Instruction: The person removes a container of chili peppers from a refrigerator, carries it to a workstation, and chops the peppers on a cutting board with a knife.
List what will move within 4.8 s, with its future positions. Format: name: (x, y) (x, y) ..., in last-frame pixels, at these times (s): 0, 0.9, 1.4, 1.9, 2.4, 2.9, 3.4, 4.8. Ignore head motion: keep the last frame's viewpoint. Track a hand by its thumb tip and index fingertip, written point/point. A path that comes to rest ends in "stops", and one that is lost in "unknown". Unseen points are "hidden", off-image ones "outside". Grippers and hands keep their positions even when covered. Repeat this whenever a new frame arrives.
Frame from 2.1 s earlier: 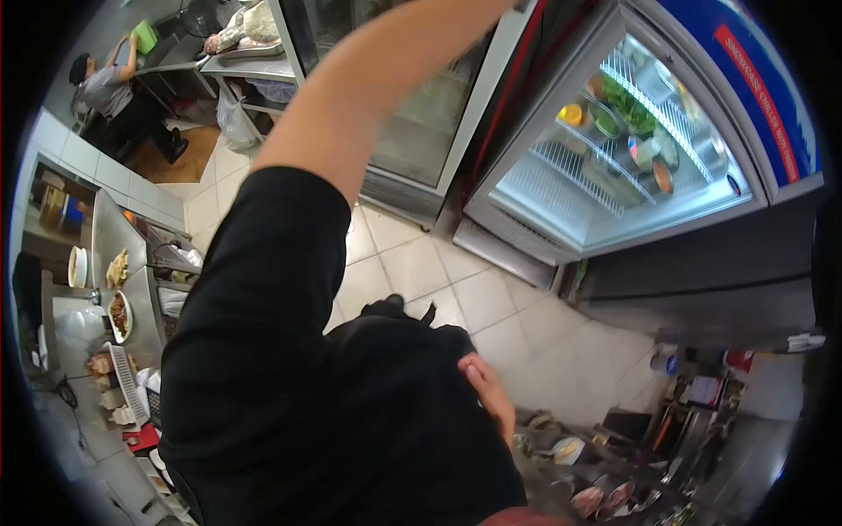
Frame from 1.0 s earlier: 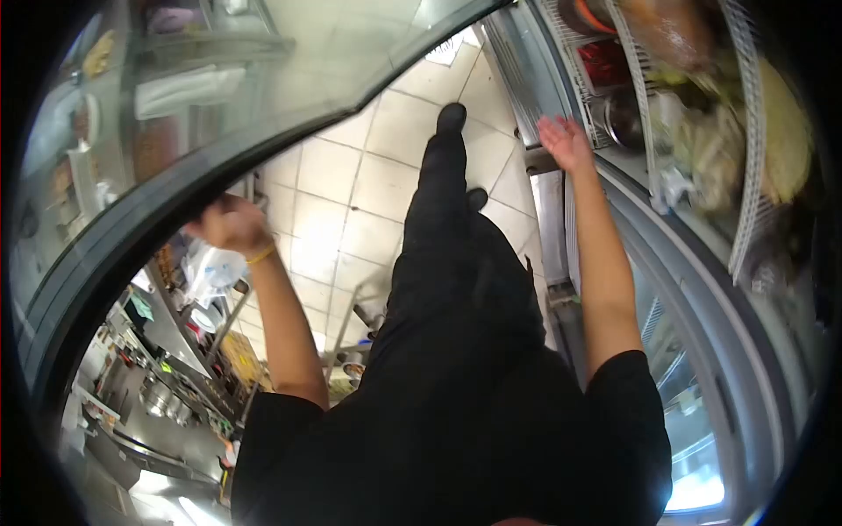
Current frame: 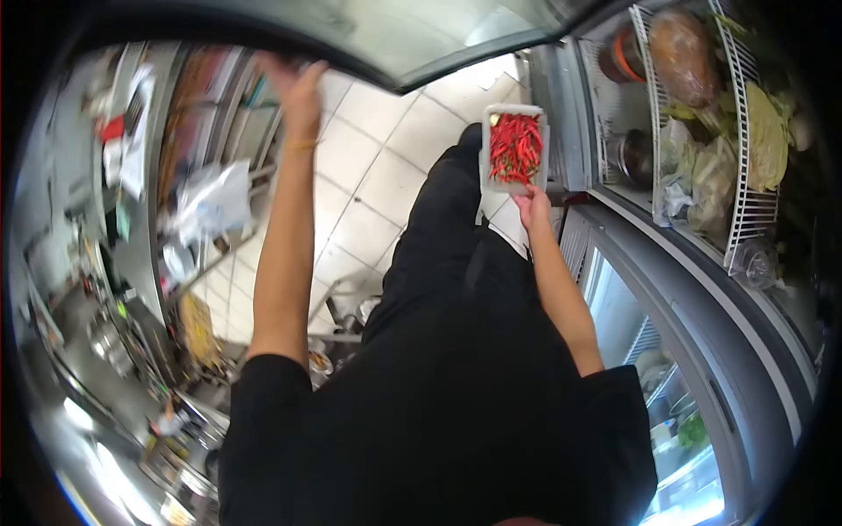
glass refrigerator door: (395, 29) (730, 103) stops
clear plastic container of red chilies: (514, 147) (280, 198) (260, 89) outside outside hidden hidden (179, 300)
left hand: (318, 60)/(276, 36) (283, 212)/(277, 192) (258, 114)/(260, 99) outside outside unknown
right hand: (528, 181)/(523, 178) (336, 193)/(338, 201) (448, 87)/(448, 89) outside unknown

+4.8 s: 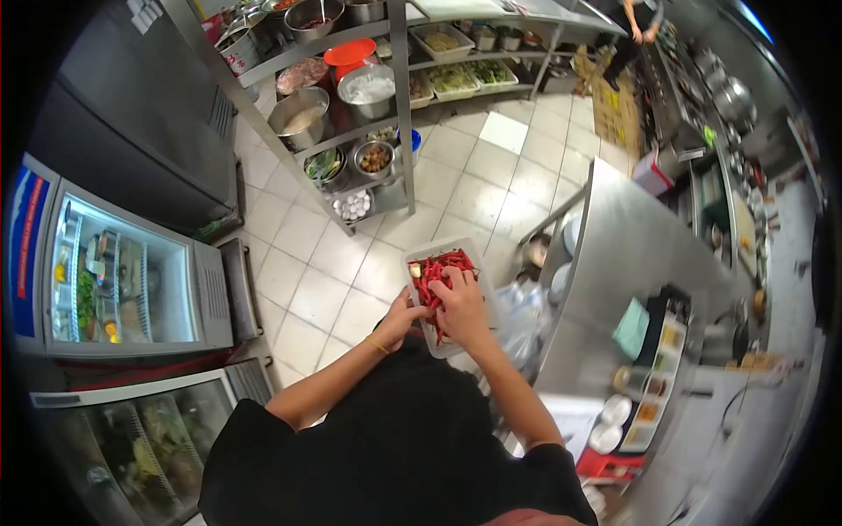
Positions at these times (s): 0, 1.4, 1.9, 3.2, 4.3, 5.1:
clear plastic container of red chilies: (447, 289) (416, 20) (401, 24) (411, 9) stops
steel cleaver: hidden outside outside outside (533, 5) outside
left hand: (430, 310)/(427, 284) (402, 14)/(399, 20) (392, 15)/(388, 23) (408, 3)/(407, 0) (512, 11)/(509, 10) outside
right hand: (441, 302)/(434, 283) (520, 79)/(521, 83) (517, 22)/(516, 22) (521, 0)/outside (548, 11)/(546, 11) (538, 8)/(538, 9)

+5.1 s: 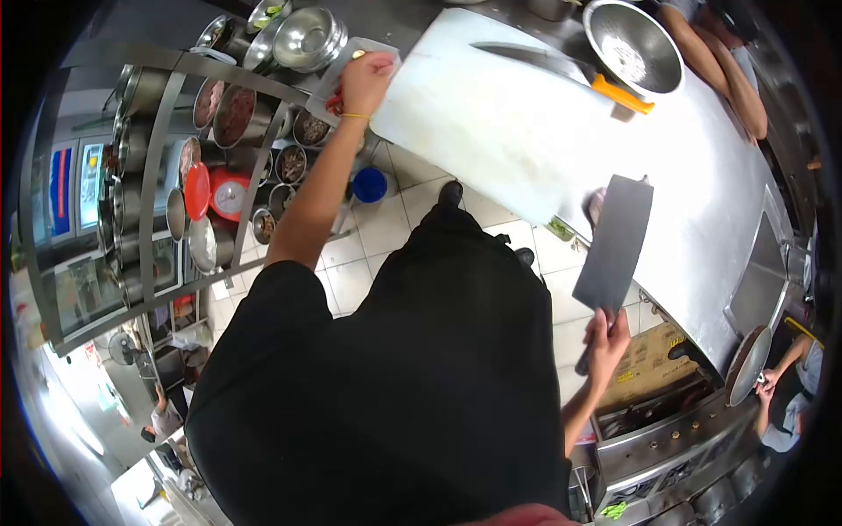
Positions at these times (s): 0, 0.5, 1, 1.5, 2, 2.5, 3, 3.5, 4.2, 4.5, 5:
steel cleaver: (613, 250) (527, 132) (541, 137) (524, 123) (519, 114) (517, 105) (516, 97) (509, 108) (505, 113) (501, 106) (499, 103)
red chili pepper: hidden (378, 69) (497, 144) (510, 159) (506, 158) (505, 158) (507, 161) (505, 160) (499, 160) (496, 158) (492, 154)
left hand: (397, 65)/(399, 56) (376, 68)/(377, 64) (490, 144)/(491, 134) (490, 160)/(500, 156) (487, 160)/(498, 159) (487, 161)/(496, 161) (487, 162)/(498, 162) (487, 161)/(499, 160) (487, 156)/(497, 158) (488, 152)/(495, 153) (487, 150)/(493, 145)
right hand: (598, 308)/(597, 309) (539, 188)/(545, 178) (556, 189)/(566, 177) (537, 166)/(550, 159) (533, 153)/(545, 147) (528, 150)/(542, 147) (528, 147)/(541, 142) (521, 156)/(537, 150) (511, 157)/(526, 151) (509, 148)/(524, 142) (500, 154)/(516, 150)

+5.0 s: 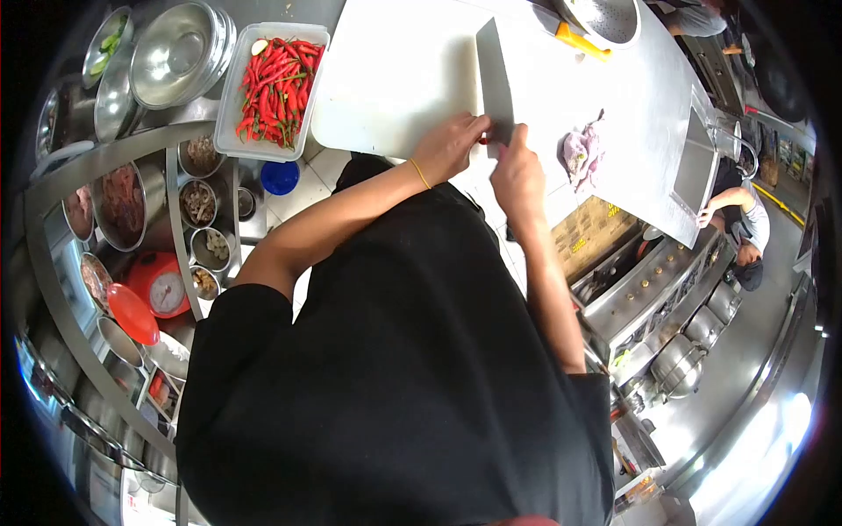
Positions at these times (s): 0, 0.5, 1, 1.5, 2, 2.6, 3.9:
steel cleaver: (496, 87) (494, 74) (502, 84) (568, 116) (496, 117) (502, 122) (499, 87)
red chili pepper: hidden hidden hidden hidden hidden (259, 76) (482, 144)
left hand: (475, 133)/(484, 128) (482, 132)/(487, 128) (467, 125)/(476, 120) outside (276, 86)/(280, 73) (254, 71)/(256, 60) (457, 141)/(469, 141)
right hand: (503, 143)/(517, 135) (498, 134)/(512, 127) (513, 131)/(523, 125) (572, 167)/(573, 160) (515, 168)/(512, 162) (519, 171)/(519, 168) (508, 140)/(521, 135)

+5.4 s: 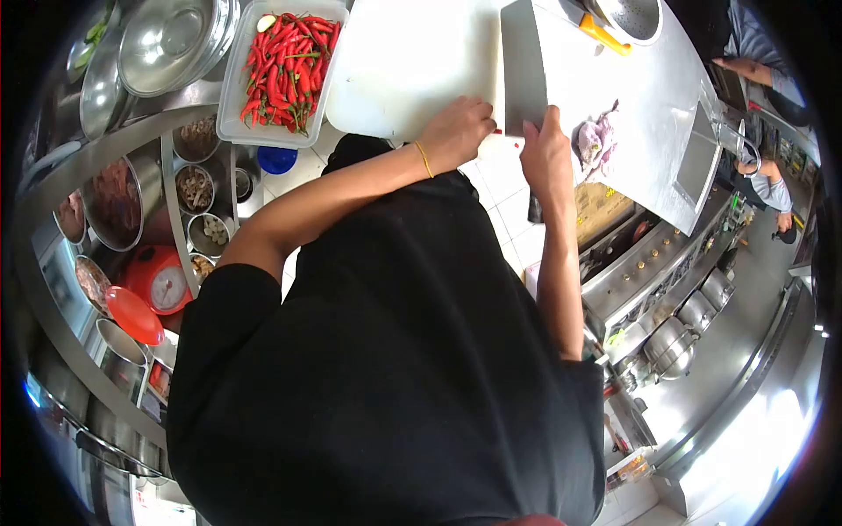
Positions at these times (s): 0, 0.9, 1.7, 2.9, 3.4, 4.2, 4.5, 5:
steel cleaver: (524, 70) (515, 73) (530, 81) (559, 98) (549, 100) (518, 85) (513, 70) (506, 78)
red chili pepper: hidden hidden hidden (287, 83) (251, 90) (482, 132) stops
left hand: (477, 129)/(488, 129) (484, 125)/(486, 127) (466, 101)/(474, 103) (284, 76)/(286, 69) (255, 92)/(248, 92) (458, 122)/(461, 124) stops
right hand: (527, 124)/(540, 116) (511, 128)/(528, 120) (537, 129)/(544, 127) (576, 147)/(582, 141) (559, 154)/(561, 145) (527, 138)/(538, 128) (522, 119)/(535, 113) (512, 133)/(526, 128)

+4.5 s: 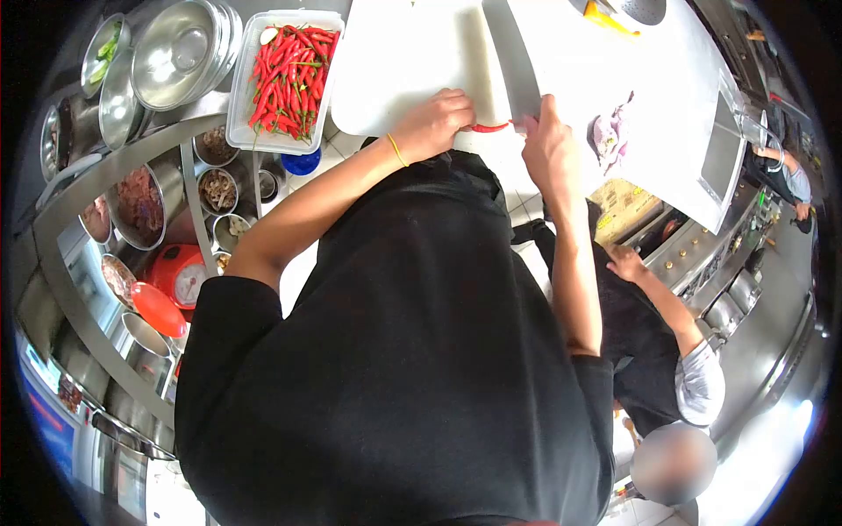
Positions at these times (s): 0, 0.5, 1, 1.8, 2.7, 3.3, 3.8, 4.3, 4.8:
steel cleaver: (513, 63) (507, 72) (506, 68) (508, 82) (503, 70) (497, 62) (500, 77) (500, 67) (551, 64)
left hand: (460, 119)/(466, 121) (460, 120)/(466, 121) (466, 121)/(468, 121) (469, 119)/(469, 120) (467, 121)/(470, 120) (466, 120)/(476, 119) (465, 117)/(476, 117) (463, 117)/(478, 115) (369, 1)/outside
right hand: (526, 113)/(540, 106) (517, 128)/(531, 123) (515, 126)/(533, 119) (507, 128)/(524, 120) (505, 122)/(518, 113) (496, 121)/(512, 114) (497, 118)/(511, 112) (497, 116)/(516, 108) (556, 122)/(560, 119)

